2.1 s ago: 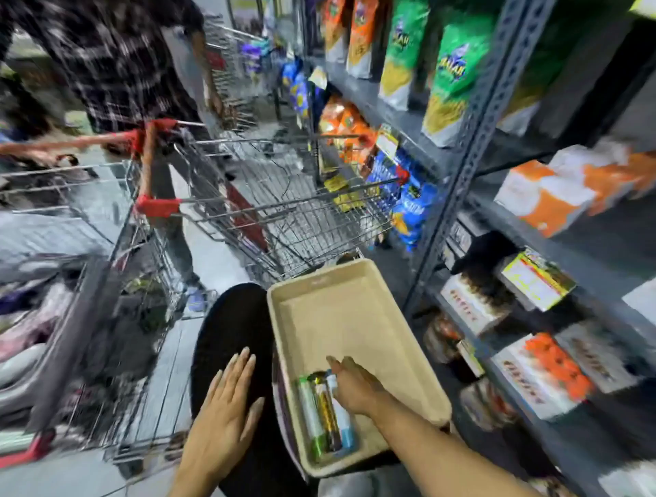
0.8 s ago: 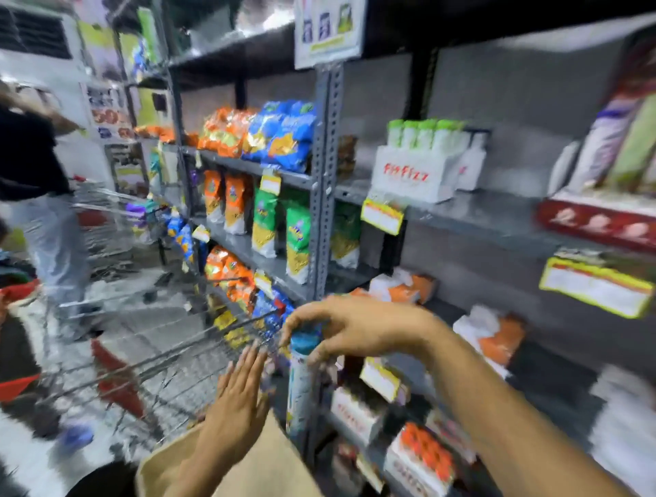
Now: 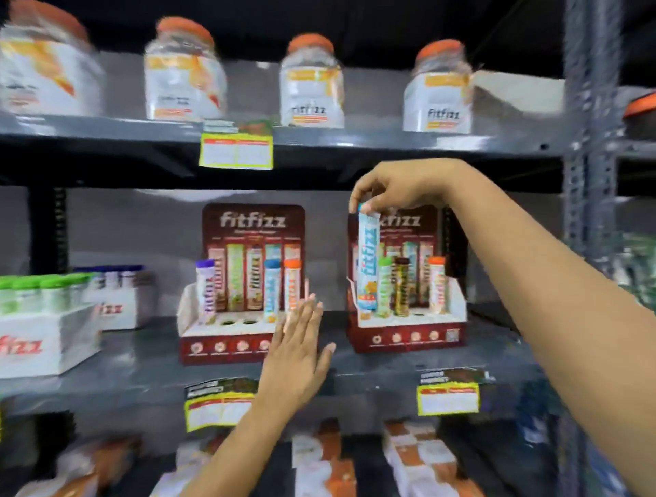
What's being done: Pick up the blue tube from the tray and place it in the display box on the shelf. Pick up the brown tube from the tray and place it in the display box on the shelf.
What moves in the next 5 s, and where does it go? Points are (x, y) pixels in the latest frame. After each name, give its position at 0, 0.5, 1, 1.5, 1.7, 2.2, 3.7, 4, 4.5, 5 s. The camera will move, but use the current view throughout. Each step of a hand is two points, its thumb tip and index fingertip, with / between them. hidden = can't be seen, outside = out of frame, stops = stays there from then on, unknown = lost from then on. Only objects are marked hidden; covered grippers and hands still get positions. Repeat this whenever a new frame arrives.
blue fitfizz tube: (368, 261) (426, 270) (420, 285) stops
brown fitfizz tube: hidden hidden hidden hidden hidden hidden hidden outside (211, 279) (247, 279)
left hand: (330, 343)/(318, 307) (358, 354)/(340, 339) (358, 355)/(342, 340) (335, 370)/(323, 331) (193, 493)/(185, 433) unknown
right hand: (361, 208)/(352, 212) (424, 238)/(416, 237) (423, 261)/(409, 257) (367, 239)/(355, 225) (218, 333)/(203, 321) unknown

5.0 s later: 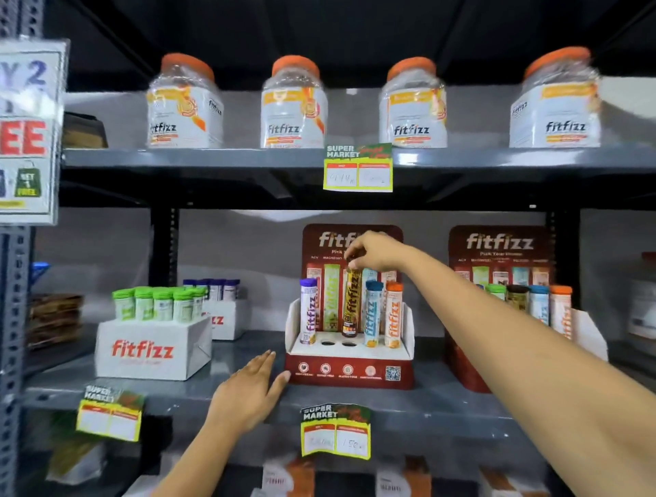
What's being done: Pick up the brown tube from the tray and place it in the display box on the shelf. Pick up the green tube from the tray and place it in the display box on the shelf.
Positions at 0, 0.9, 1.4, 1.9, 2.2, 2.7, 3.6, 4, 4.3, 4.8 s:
brown fitfizz tube: (351, 301) (349, 314) stops
green fitfizz tube: hidden hidden hidden hidden hidden hidden hidden outside (203, 419) (332, 288)
left hand: (291, 370)/(274, 348) (288, 371)/(275, 352) outside unknown
right hand: (348, 266)/(345, 258) (343, 287)/(337, 269) outside unknown

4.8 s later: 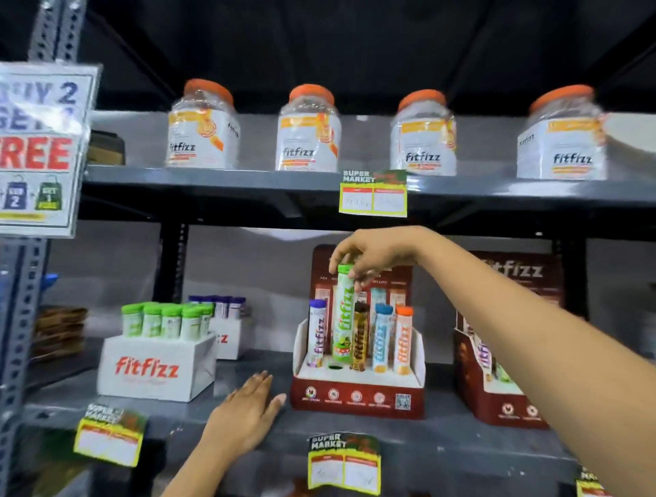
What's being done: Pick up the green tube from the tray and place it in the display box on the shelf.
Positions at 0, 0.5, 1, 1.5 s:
green fitfizz tube: (344, 310) (337, 325) (339, 328) (337, 336)
left hand: (284, 391)/(268, 368) (282, 399)/(272, 382) stops
right hand: (351, 274)/(335, 272) (334, 290)/(331, 286) (337, 296)/(334, 292) (333, 308)/(326, 298)

